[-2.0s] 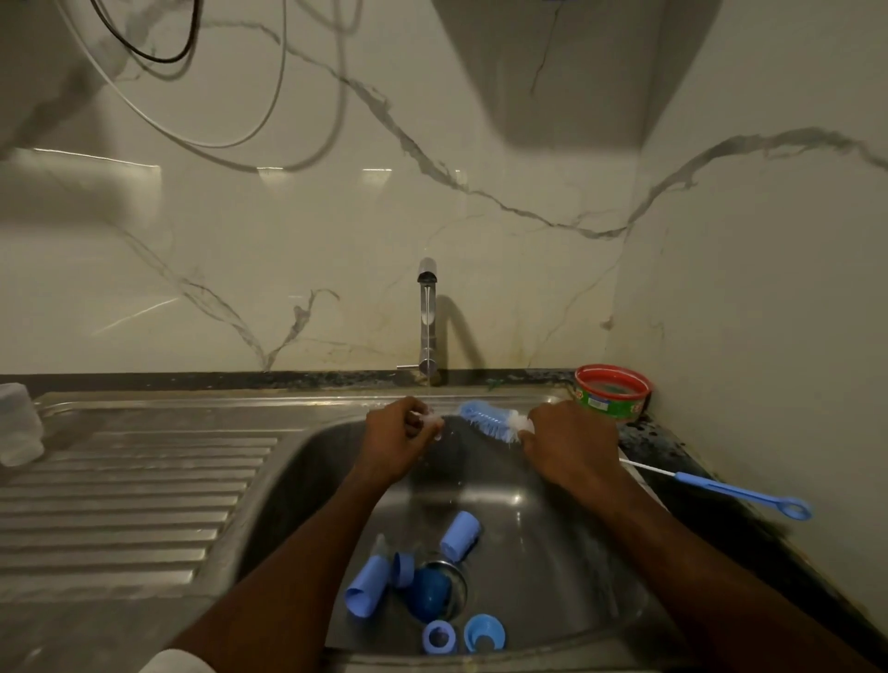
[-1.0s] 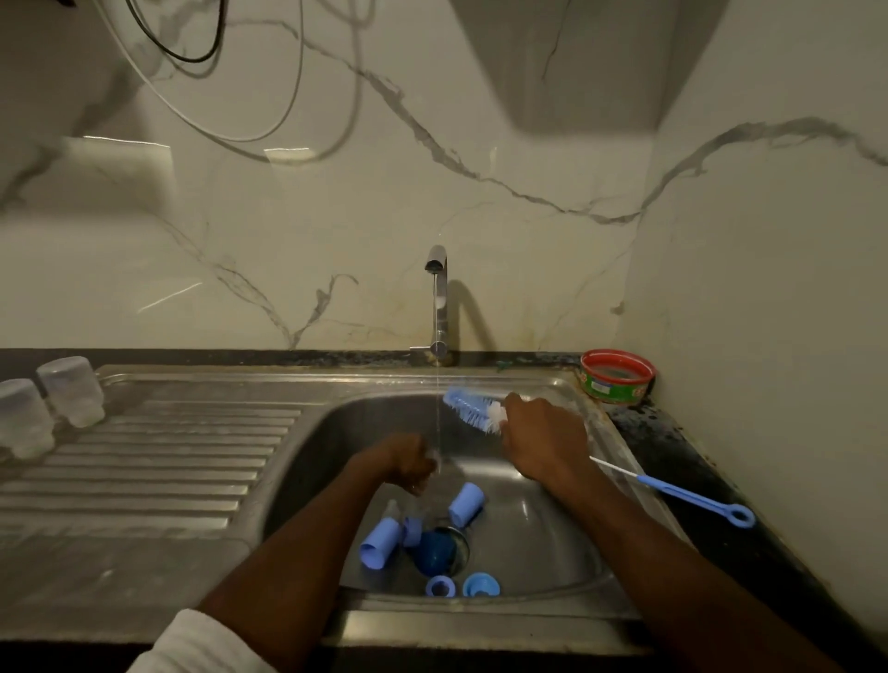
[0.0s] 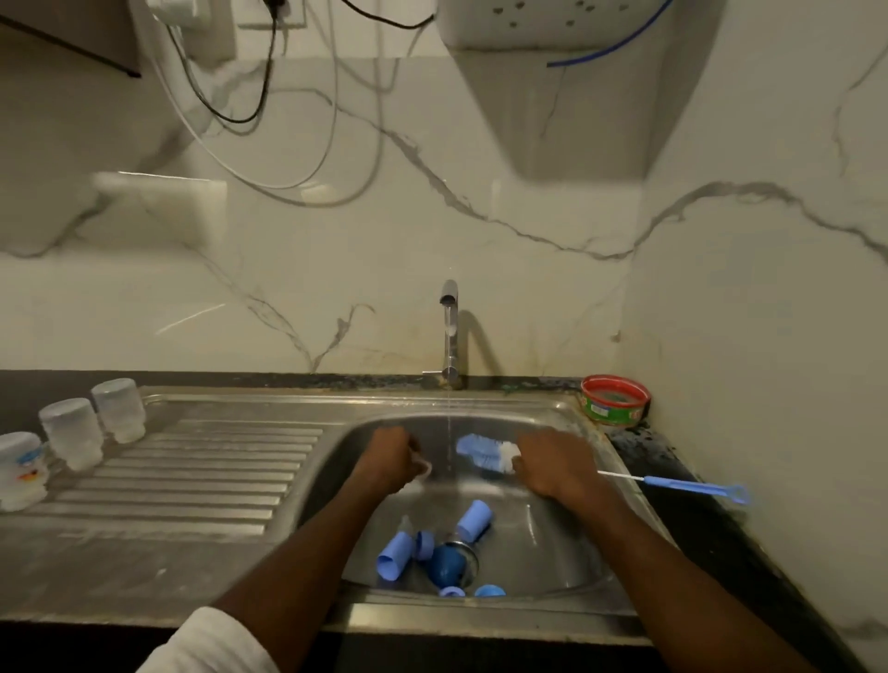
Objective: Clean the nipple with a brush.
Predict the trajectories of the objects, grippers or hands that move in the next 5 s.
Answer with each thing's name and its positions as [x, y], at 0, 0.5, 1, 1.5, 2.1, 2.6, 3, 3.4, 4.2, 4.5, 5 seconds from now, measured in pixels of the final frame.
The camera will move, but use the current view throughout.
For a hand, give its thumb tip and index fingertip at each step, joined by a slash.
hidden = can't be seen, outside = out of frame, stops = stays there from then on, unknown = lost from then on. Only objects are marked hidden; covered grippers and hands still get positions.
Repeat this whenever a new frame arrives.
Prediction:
blue and white bottle brush: [506, 457] [302, 439] [189, 447] [233, 435] [461, 458] [485, 467] [503, 467] stops
clear silicone bottle nipple: [420, 466] [205, 447] hidden hidden [100, 481] stops
clear silicone bottle nipple: [405, 525] hidden hidden hidden hidden hidden [459, 427] [457, 491] hidden hidden [446, 432]
left hand: [424, 466]/[420, 457] [220, 444]/[205, 433] [84, 474]/[77, 464] [103, 451]/[96, 441] [400, 479]/[403, 471] [417, 492]/[422, 469] [458, 420]/[457, 419] [447, 428]/[445, 420] [382, 502]/[381, 479] [421, 474]/[418, 464] [442, 424]/[451, 434]
right hand: [510, 456]/[517, 445] [303, 440]/[316, 429] [187, 447]/[211, 439] [233, 434]/[252, 430] [464, 457]/[479, 451] [489, 464]/[501, 453] [511, 462]/[518, 452] stops

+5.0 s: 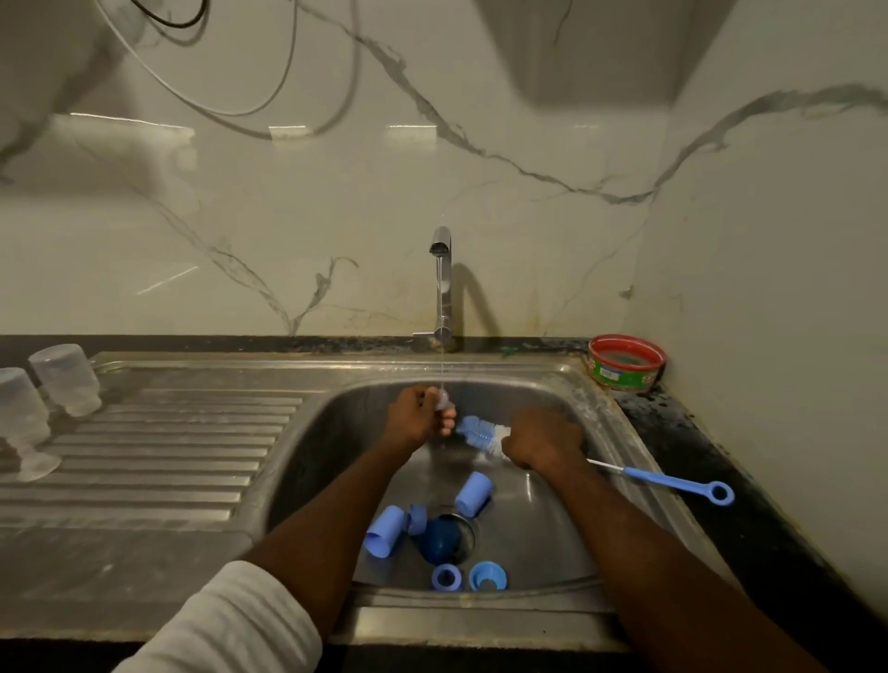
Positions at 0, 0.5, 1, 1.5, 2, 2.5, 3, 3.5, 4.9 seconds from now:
blue and white bottle brush: [498, 441] [496, 432] [496, 405] [497, 399] [491, 389] [476, 379] [470, 376] [472, 382] [494, 372]
clear silicone bottle nipple: [441, 400] [440, 391] [434, 385] [438, 382] [432, 392] [455, 387] [454, 390] [443, 387] [464, 373]
left hand: [437, 390]/[447, 401] [453, 403]/[446, 382] [430, 373]/[441, 379] [440, 380]/[435, 361] [425, 384]/[427, 394] [456, 384]/[459, 389] [449, 381]/[452, 385] [437, 379]/[440, 386] [457, 370]/[465, 379]
right hand: [510, 435]/[518, 421] [505, 431]/[514, 417] [504, 406]/[514, 400] [502, 401]/[515, 395] [498, 393]/[512, 387] [485, 400]/[497, 377] [481, 406]/[488, 374] [488, 405]/[490, 378] [502, 391]/[513, 368]

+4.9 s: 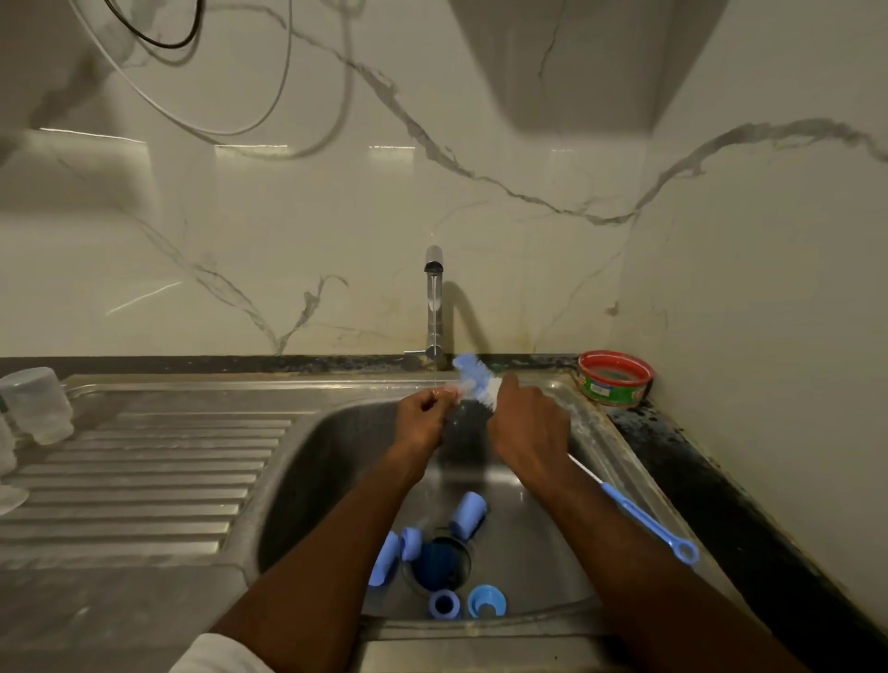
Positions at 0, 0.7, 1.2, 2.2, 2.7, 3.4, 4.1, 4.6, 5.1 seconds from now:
blue and white bottle brush: [488, 390] [477, 387] [478, 377] [454, 401] [462, 400] [473, 387] [479, 376] [478, 383] [472, 391]
clear silicone bottle nipple: [458, 391] [439, 395] [435, 402] [443, 422] [433, 408] [449, 393] [422, 380] [454, 383] [447, 393]
left hand: [451, 388]/[459, 397] [439, 392]/[432, 388] [429, 390]/[436, 406] [434, 408]/[449, 410] [429, 399]/[442, 407] [450, 391]/[448, 385] [418, 387]/[423, 398] [446, 385]/[462, 390] [439, 393]/[453, 402]
right hand: [497, 409]/[507, 386] [487, 409]/[498, 391] [485, 405]/[499, 378] [460, 419]/[470, 395] [469, 422]/[479, 394] [479, 408]/[489, 390] [486, 399]/[500, 375] [480, 401]/[496, 387] [479, 409]/[492, 388]

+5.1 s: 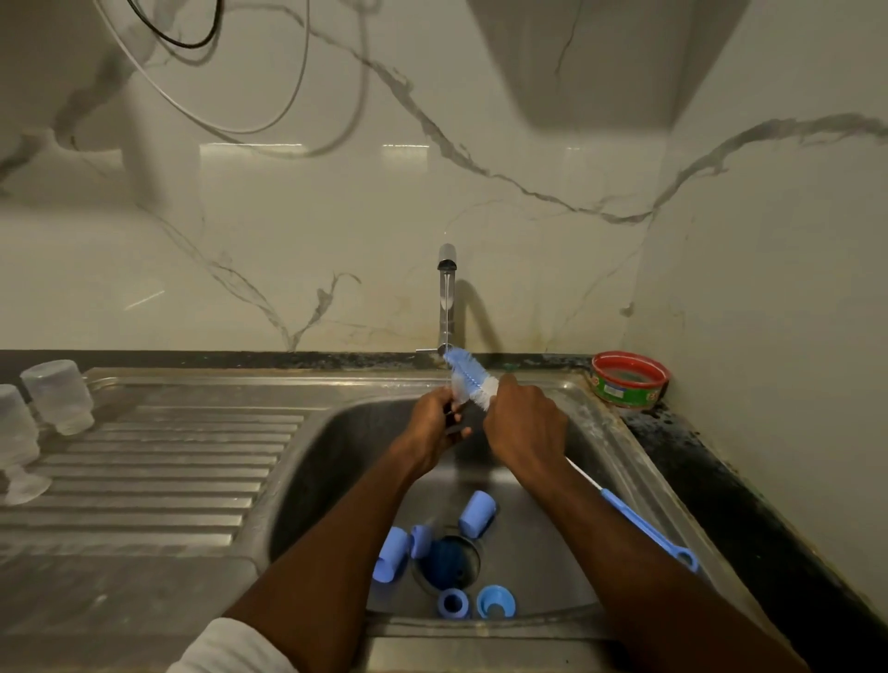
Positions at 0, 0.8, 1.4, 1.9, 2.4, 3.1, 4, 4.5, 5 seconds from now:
blue and white bottle brush: [484, 390] [470, 398] [495, 380] [491, 385] [492, 379] [474, 392] [484, 384] [479, 395] [503, 393]
clear silicone bottle nipple: [459, 391] [435, 385] [462, 389] [454, 397] [451, 396] [444, 390] [464, 403] [451, 392] [461, 398]
left hand: [451, 392]/[465, 401] [431, 378]/[444, 380] [451, 383]/[464, 392] [453, 390]/[452, 400] [445, 383]/[452, 394] [447, 389]/[462, 396] [454, 395]/[468, 402] [447, 388]/[464, 393] [454, 387]/[464, 398]
right hand: [491, 408]/[504, 387] [478, 413]/[490, 391] [503, 398]/[515, 382] [499, 406]/[510, 388] [499, 399]/[511, 384] [480, 407]/[496, 389] [488, 390]/[503, 377] [485, 409]/[497, 396] [509, 402]/[522, 389]

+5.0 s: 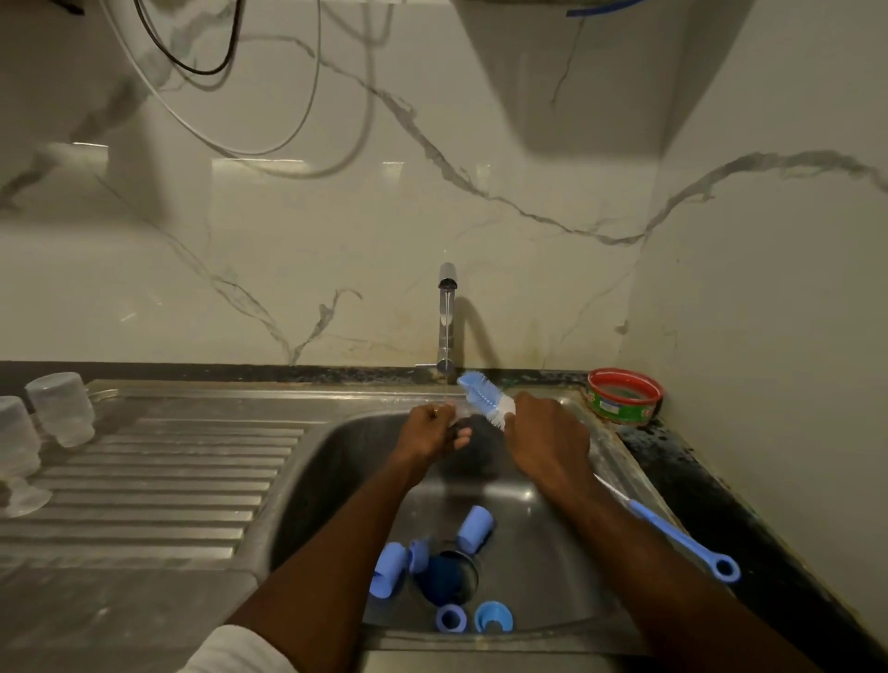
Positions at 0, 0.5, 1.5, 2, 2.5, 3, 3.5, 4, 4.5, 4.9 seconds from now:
blue and white bottle brush: [501, 409] [521, 425] [521, 430] [509, 427] [507, 438] [496, 430] [500, 423] [504, 429] [494, 431] [504, 420]
clear silicone bottle nipple: [459, 413] [444, 408] [435, 428] [448, 420] [454, 417] [443, 440] [438, 421] hidden hidden hidden
left hand: [452, 403]/[462, 414] [453, 412]/[446, 406] [433, 427]/[435, 412] [450, 427]/[455, 410] [454, 422]/[459, 400] [453, 444]/[457, 424] [448, 429]/[447, 409] [450, 426]/[451, 406] [451, 431]/[456, 412] [447, 426]/[449, 402]
right hand: [507, 419]/[520, 405] [525, 429]/[534, 418] [527, 426]/[532, 411] [512, 427]/[518, 417] [507, 435]/[517, 440] [499, 430]/[510, 426] [501, 449]/[507, 407] [501, 428]/[524, 416] [501, 433]/[513, 441] [502, 453]/[508, 396]

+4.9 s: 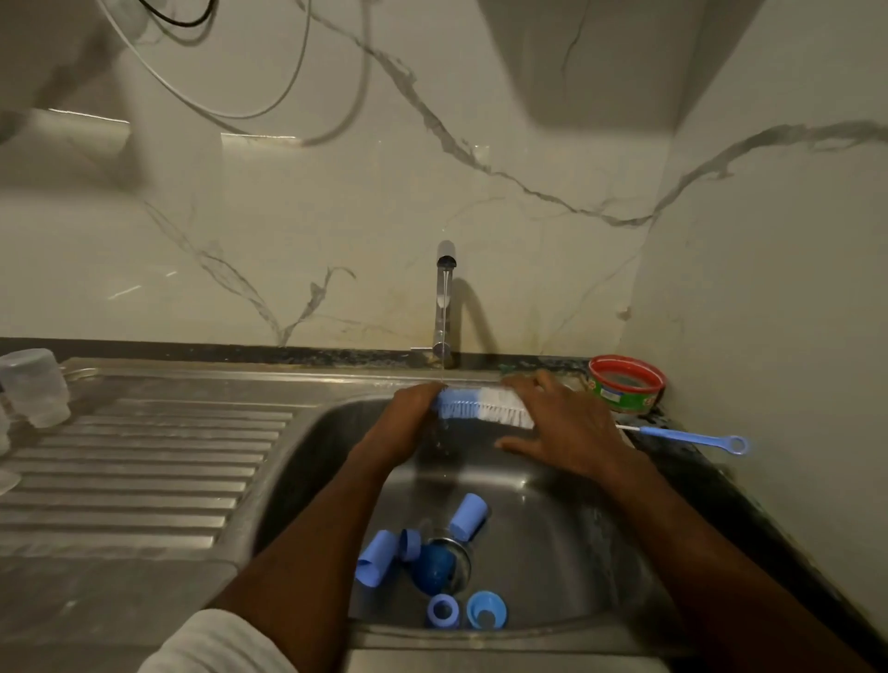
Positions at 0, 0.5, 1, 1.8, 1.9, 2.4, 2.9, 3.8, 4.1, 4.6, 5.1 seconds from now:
blue and white bottle brush: [504, 407] [502, 421] [501, 418] [501, 424] [503, 424] [497, 425] [493, 414] [524, 414] [528, 421] [521, 428] [519, 428]
clear silicone bottle nipple: hidden hidden hidden hidden hidden hidden hidden [432, 406] [444, 408] [437, 402] [450, 414]
left hand: [444, 412]/[446, 387] [450, 418]/[456, 398] [447, 414]/[445, 395] [450, 412]/[450, 394] [450, 413]/[451, 392] [450, 416]/[451, 401] [447, 412]/[449, 396] [431, 407]/[435, 400] [452, 420]/[446, 407] [445, 408]/[433, 388] [455, 415]/[448, 419]
right hand: [501, 440]/[508, 381] [520, 412]/[529, 437] [508, 415]/[524, 407] [509, 414]/[518, 429] [512, 413]/[525, 423] [501, 413]/[512, 420] [504, 410]/[509, 400] [525, 421]/[531, 444] [537, 430]/[548, 427] [529, 432]/[535, 417] [529, 434]/[537, 426]

